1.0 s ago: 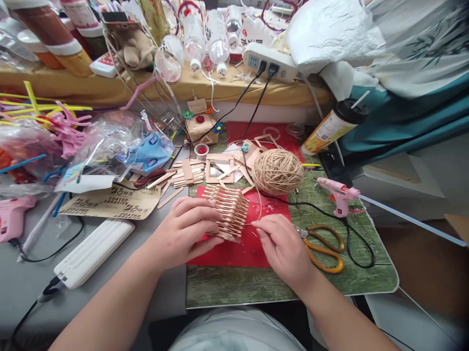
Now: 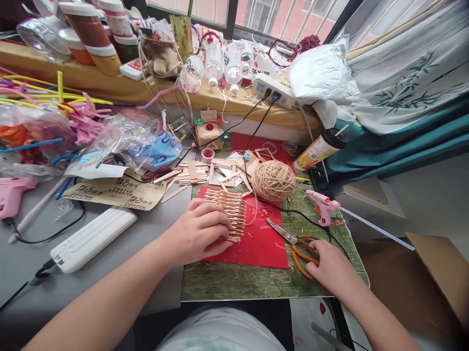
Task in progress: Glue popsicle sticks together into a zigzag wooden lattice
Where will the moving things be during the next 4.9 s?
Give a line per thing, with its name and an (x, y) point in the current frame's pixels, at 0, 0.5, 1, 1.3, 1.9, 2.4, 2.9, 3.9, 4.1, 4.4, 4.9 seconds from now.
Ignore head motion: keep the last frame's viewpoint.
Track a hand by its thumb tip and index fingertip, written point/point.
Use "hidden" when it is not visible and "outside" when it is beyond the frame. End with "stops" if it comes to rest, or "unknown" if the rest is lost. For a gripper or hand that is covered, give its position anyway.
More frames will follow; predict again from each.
orange-handled scissors: (298, 244) (286, 284) (267, 293) (266, 292) (269, 282) (267, 277) (267, 276) (267, 272) (267, 272) (269, 271) (301, 251)
right hand: (316, 263)/(310, 253) (269, 310)/(275, 291) (265, 347)/(255, 299) (256, 330)/(261, 301) (262, 308)/(275, 296) (259, 297)/(276, 291) (258, 293)/(279, 290) (257, 279)/(277, 286) (256, 278)/(276, 283) (259, 277)/(278, 284) (295, 256)/(304, 258)

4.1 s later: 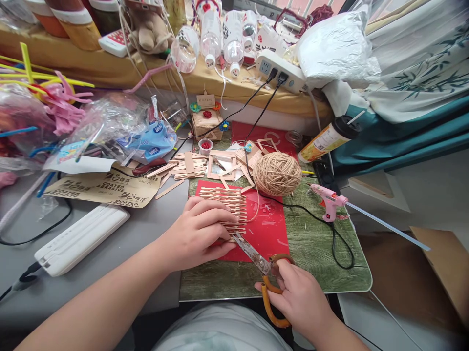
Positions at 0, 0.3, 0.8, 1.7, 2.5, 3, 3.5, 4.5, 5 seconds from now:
zigzag popsicle stick lattice: (224, 212) (225, 212) (225, 212) (227, 211) (220, 211) (220, 213) (217, 218) (211, 203) (214, 199)
orange-handled scissors: (269, 272) (271, 270) (304, 248) stops
left hand: (232, 241)/(227, 239) (233, 240)/(226, 238) (230, 237)/(226, 237) (220, 234)/(225, 223) (210, 241)/(214, 177) (203, 235)/(221, 185) (205, 224)/(217, 201) (195, 195)/(203, 192) (191, 180)/(198, 170)
right hand: (258, 279)/(278, 284) (261, 277)/(280, 283) (298, 253)/(306, 255) (243, 242)/(233, 237) (242, 241)/(231, 234) (240, 243)/(227, 238) (229, 257)/(216, 256) (237, 209)/(237, 207) (238, 214)/(237, 209)

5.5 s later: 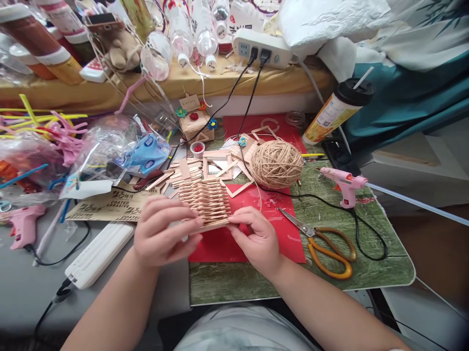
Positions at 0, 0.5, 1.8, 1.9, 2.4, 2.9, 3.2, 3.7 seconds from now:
left hand: (197, 231)/(201, 223) (207, 229)/(212, 228) (201, 230)/(207, 225) (200, 231)/(208, 227) (201, 229)/(210, 227) (202, 223)/(212, 203) (187, 221)/(191, 217) (193, 226)/(193, 226)
right hand: (231, 225)/(228, 222) (229, 226)/(226, 224) (229, 230)/(220, 229) (229, 231)/(220, 230) (228, 232)/(222, 229) (229, 232)/(216, 226) (228, 231)/(219, 222) (218, 227)/(215, 234)

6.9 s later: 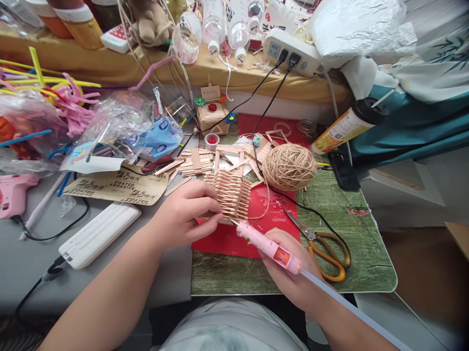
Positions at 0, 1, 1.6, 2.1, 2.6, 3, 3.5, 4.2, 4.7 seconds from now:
pink hot glue gun with long glue stick: (270, 249) (278, 249) (285, 250) (318, 228) (340, 214) (354, 205) stops
right hand: (264, 251)/(264, 255) (271, 251)/(273, 258) (278, 251)/(279, 257) unknown

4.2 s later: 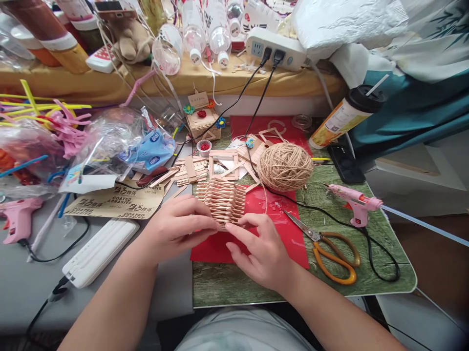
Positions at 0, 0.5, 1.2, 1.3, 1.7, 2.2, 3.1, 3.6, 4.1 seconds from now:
left hand: (210, 229)/(217, 226) (207, 230)/(210, 228) (206, 228)/(208, 230) (207, 228)/(209, 229) (206, 229)/(210, 230) (207, 228)/(210, 229) (197, 218)/(188, 220) (207, 242)/(202, 185) (214, 224)/(201, 171)
right hand: (234, 241)/(225, 225) (231, 240)/(217, 225) (250, 238)/(243, 233) (252, 239)/(245, 231) (247, 243)/(240, 229) (235, 245)/(228, 228) (256, 230)/(252, 231) (250, 231)/(256, 236) (247, 230)/(246, 212)

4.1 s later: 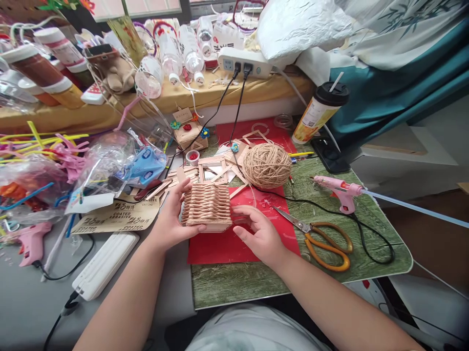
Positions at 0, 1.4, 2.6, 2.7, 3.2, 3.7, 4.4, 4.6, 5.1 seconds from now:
zigzag popsicle stick lattice: (207, 207) (216, 213) (212, 215) (212, 215) (218, 212) (216, 212) (216, 212) stops
pink hot glue gun with long glue stick: (341, 189) (341, 189) (341, 189) (341, 189) (341, 189) (341, 189) (339, 189) (340, 189) (302, 245)
left hand: (204, 226)/(188, 179) (202, 248)/(204, 195) (217, 238)/(216, 234) (217, 240)/(216, 233) (211, 239)/(212, 236) (212, 233)/(209, 238) (211, 233)/(208, 238) (211, 234)/(208, 239) (209, 237)/(206, 242)
right hand: (234, 229)/(233, 212) (243, 223)/(240, 215) (231, 235)/(227, 230) (232, 233)/(228, 230) (244, 222)/(243, 222) (236, 225)/(239, 223) (341, 206)/(359, 198) (328, 193)/(338, 192) (289, 251)/(281, 239)

